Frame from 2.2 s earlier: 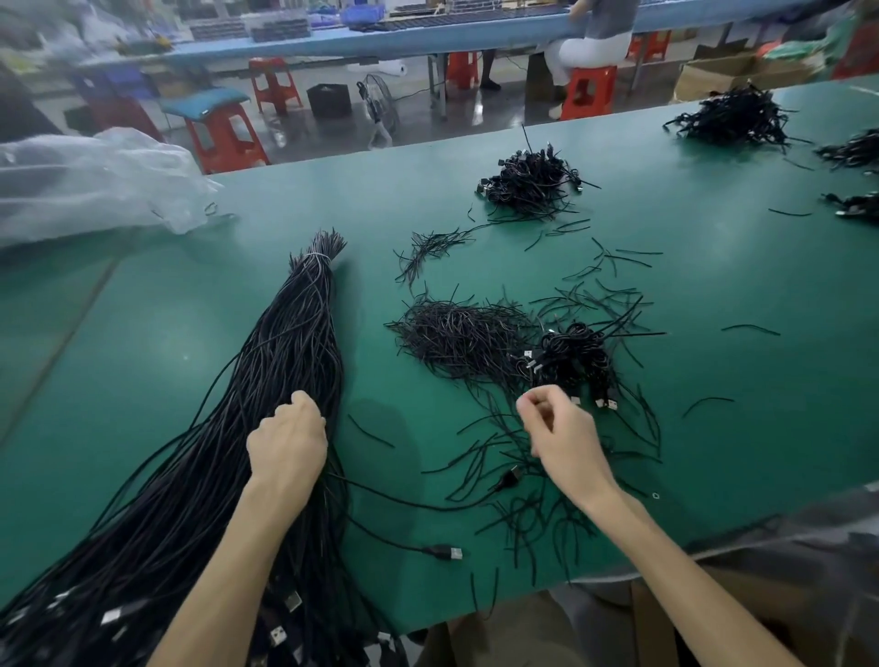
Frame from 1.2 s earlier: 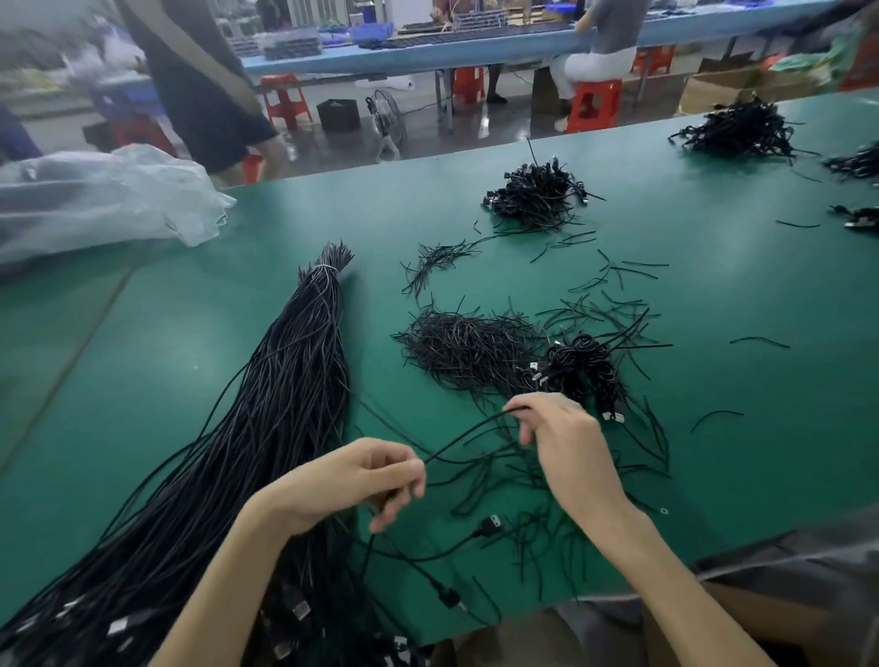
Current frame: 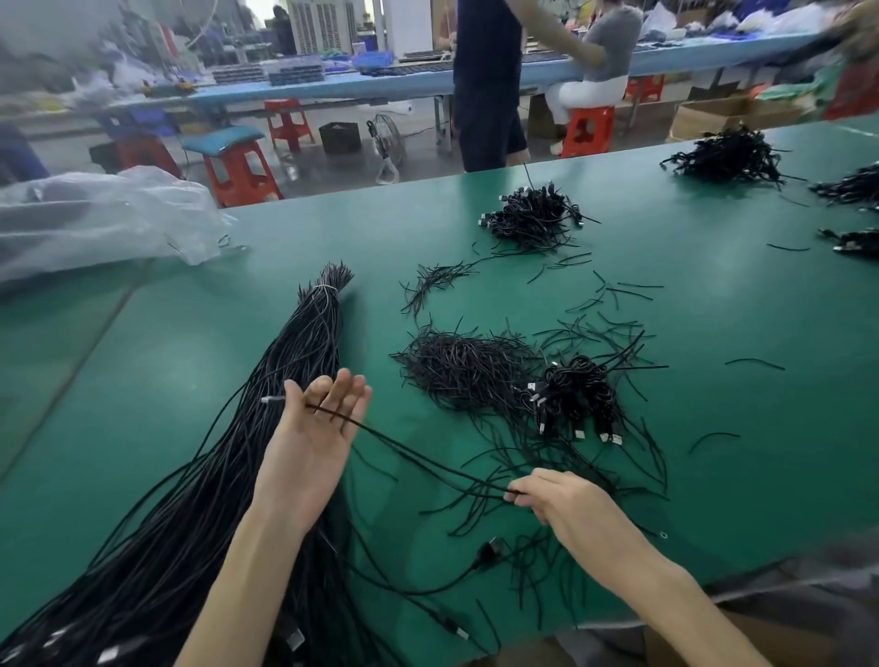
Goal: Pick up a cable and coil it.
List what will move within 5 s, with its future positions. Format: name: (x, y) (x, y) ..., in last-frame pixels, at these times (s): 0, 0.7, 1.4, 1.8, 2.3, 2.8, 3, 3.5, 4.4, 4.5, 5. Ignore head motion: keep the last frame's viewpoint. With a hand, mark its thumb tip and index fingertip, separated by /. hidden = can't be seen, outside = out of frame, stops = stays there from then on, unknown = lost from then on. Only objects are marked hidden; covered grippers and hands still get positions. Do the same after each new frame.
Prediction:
black USB cable: (419, 458) (456, 452) (438, 470) (400, 459) (406, 466) (433, 477) (445, 476) (451, 511) (437, 458) (444, 458) (459, 462)
left hand: (293, 377)/(334, 385) (440, 491)/(463, 486) (447, 481)/(463, 488) (402, 433)/(382, 501) (395, 413)/(431, 454) (442, 452)/(475, 487) (442, 467)/(460, 488) (451, 520)/(431, 524) (421, 459)/(426, 498) (429, 459)/(432, 497) (446, 464)/(448, 505)
right hand: (532, 501)/(501, 488) (498, 436)/(495, 480) (453, 449)/(474, 505) (435, 476)/(475, 518) (418, 489)/(425, 526) (429, 513)/(426, 456) (436, 501)/(436, 455) (464, 507)/(456, 511) (500, 441)/(499, 440) (471, 456)/(470, 458) (443, 464)/(480, 465)

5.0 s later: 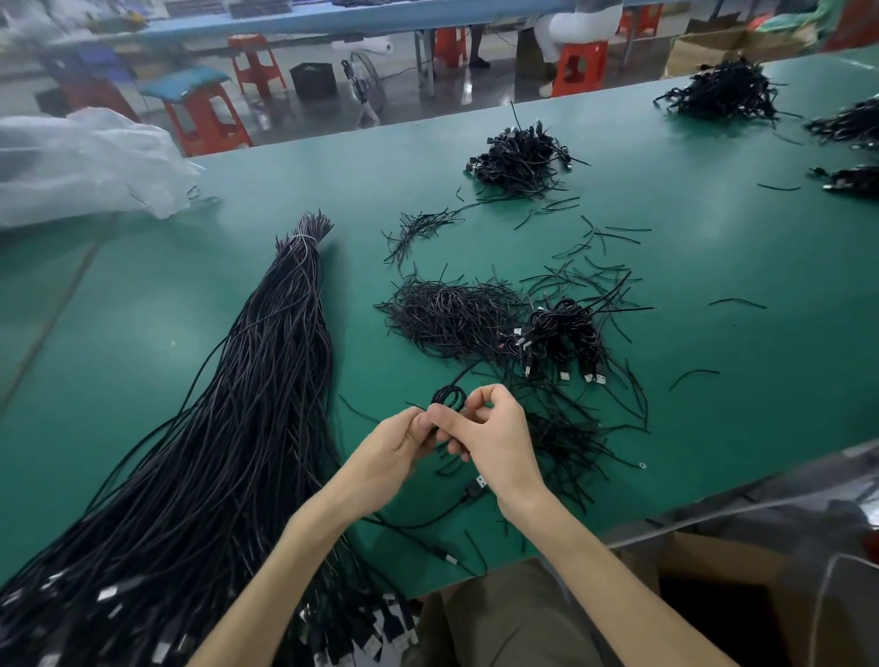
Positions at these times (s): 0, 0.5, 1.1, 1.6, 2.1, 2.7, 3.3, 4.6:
black USB cable: (445, 403) (444, 408) (449, 424) (444, 418) (443, 427) (430, 435) (406, 417) (401, 450)
left hand: (431, 405)/(434, 444) (421, 400)/(413, 456) (434, 409)/(423, 463) (418, 404)/(407, 459) (419, 419)/(400, 467) (415, 423)/(421, 474) (404, 391)/(430, 392) (433, 436)/(385, 477)
right hand: (429, 405)/(466, 406) (423, 416)/(463, 400) (428, 446)/(431, 433) (436, 429)/(433, 438) (426, 435)/(439, 443) (433, 444)/(439, 452) (423, 428)/(431, 440) (429, 434)/(423, 437)

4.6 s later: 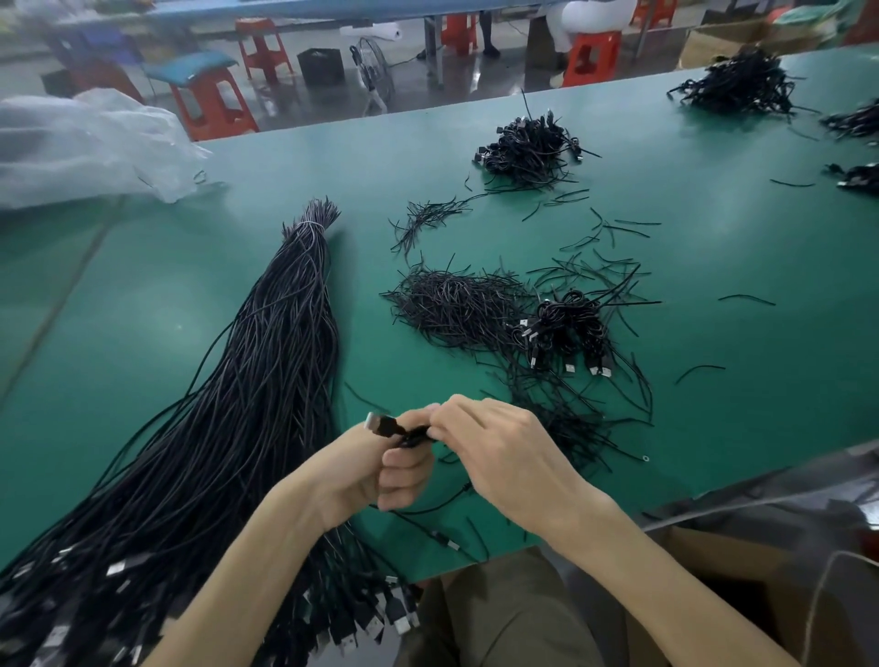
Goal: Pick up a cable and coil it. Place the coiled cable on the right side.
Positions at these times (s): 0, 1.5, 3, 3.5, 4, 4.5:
black USB cable: (408, 435) (536, 310) (536, 310) (536, 310) hidden hidden
black USB cable: hidden hidden (494, 325) (432, 403) (415, 427) (456, 422)
left hand: (439, 423)/(391, 462) (341, 384)/(319, 406) (359, 378)/(366, 405) (405, 347)/(453, 363) (321, 305)/(374, 335) (462, 462)/(468, 509)
right hand: (436, 421)/(430, 424) (524, 345)/(531, 327) (575, 337)/(559, 366) (463, 435)/(461, 462) (485, 456)/(494, 492) (501, 392)/(521, 437)

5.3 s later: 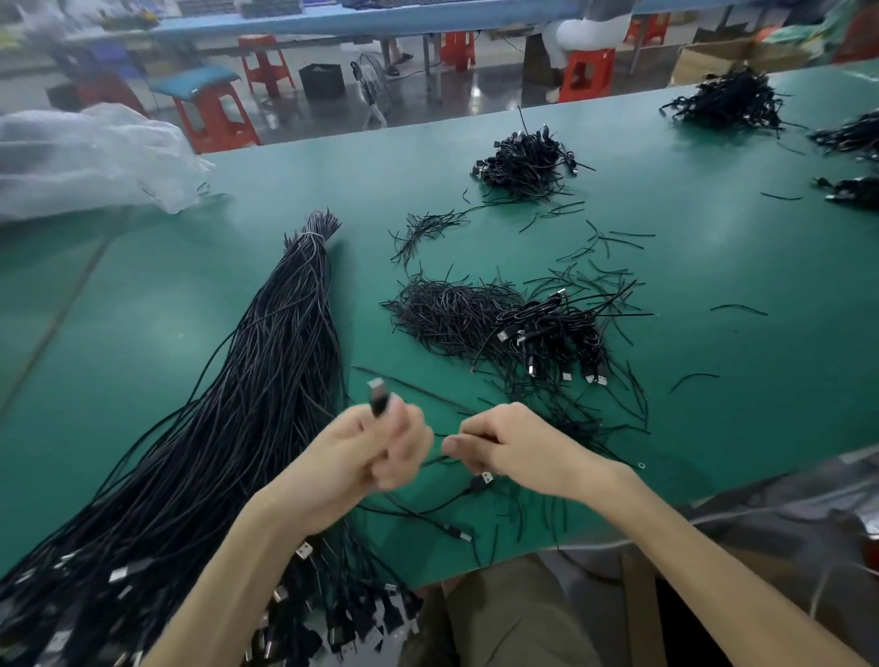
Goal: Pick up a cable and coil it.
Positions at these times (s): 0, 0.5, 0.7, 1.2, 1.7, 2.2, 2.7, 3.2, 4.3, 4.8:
black USB cable: (412, 429) (366, 395) (402, 428) (400, 407) (422, 406) (426, 462) (426, 467) (442, 439) (433, 394) (443, 387)
left hand: (412, 399)/(400, 457) (341, 341)/(393, 344) (408, 397)/(411, 454) (395, 360)/(436, 390) (441, 407)/(465, 423) (421, 467)/(417, 449) (425, 464)/(431, 472) (436, 440)/(412, 460) (423, 398)/(426, 429) (434, 395)/(444, 427)
right hand: (437, 438)/(478, 471) (409, 446)/(436, 486) (444, 388)/(466, 428) (425, 418)/(426, 434) (423, 441)/(424, 393) (416, 485)/(418, 439) (453, 466)/(433, 457) (442, 445)/(443, 428) (471, 365)/(476, 371) (464, 386)/(464, 384)

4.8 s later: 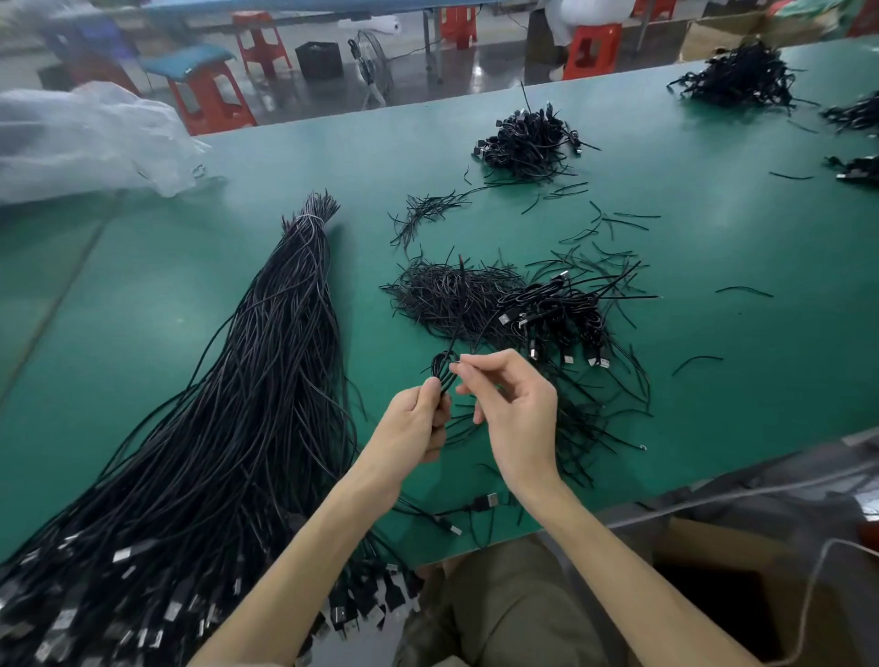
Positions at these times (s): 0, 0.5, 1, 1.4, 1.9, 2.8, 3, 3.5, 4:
black USB cable: (444, 370) (446, 371) (458, 385) (453, 385) (459, 391) (452, 393) (443, 397) (454, 363) (444, 387)
left hand: (435, 377)/(445, 409) (429, 363)/(432, 407) (439, 374)/(429, 417) (434, 373)/(460, 405) (438, 373)/(424, 429) (455, 410)/(453, 402) (445, 432)/(455, 384) (448, 352)/(433, 415) (439, 397)/(456, 376)
right hand: (465, 368)/(465, 367) (448, 395)/(449, 391) (430, 413)/(430, 356) (436, 411)/(438, 386) (445, 407)/(443, 400) (461, 399)/(468, 409) (459, 404)/(459, 420) (477, 374)/(469, 382) (482, 389)/(471, 390)

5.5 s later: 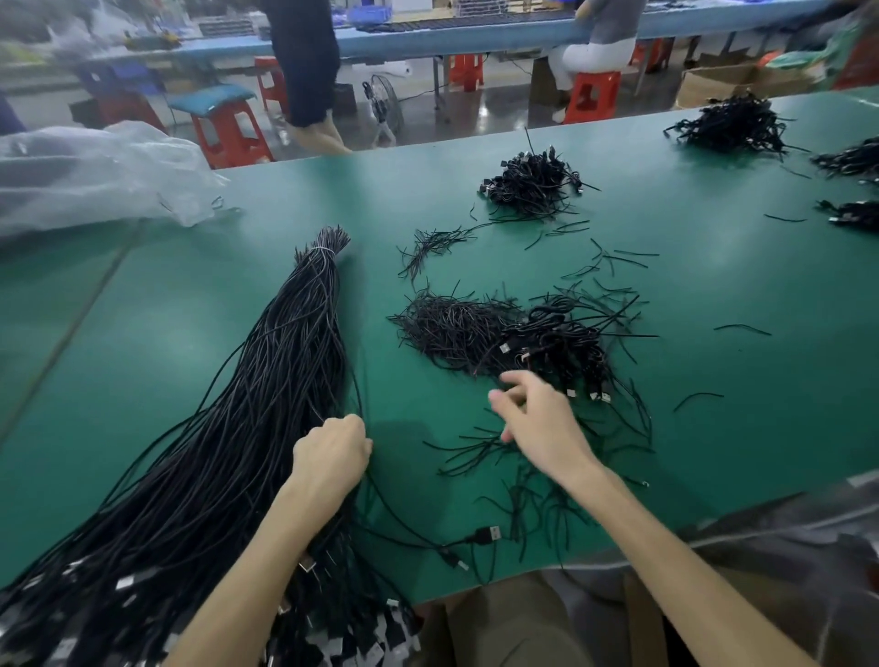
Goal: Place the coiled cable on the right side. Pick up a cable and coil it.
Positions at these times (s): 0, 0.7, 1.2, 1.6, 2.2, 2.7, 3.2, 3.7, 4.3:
black USB cable: (358, 410) (418, 430) (427, 391) (422, 422) (440, 403) (430, 438) (388, 408) (413, 422) (431, 421)
left hand: (361, 434)/(344, 448) (421, 411)/(425, 428) (378, 359)/(407, 342) (358, 337)/(380, 358) (446, 419)/(469, 422) (430, 434)/(422, 481) (349, 354)/(369, 400) (409, 389)/(441, 386) (432, 398)/(457, 424)
right hand: (494, 389)/(502, 369) (430, 428)/(448, 446) (455, 438)/(468, 478) (451, 455)/(473, 495) (458, 397)/(460, 438) (436, 419)/(461, 458) (416, 439)/(438, 478) (422, 408)/(421, 439) (427, 440)/(425, 411)

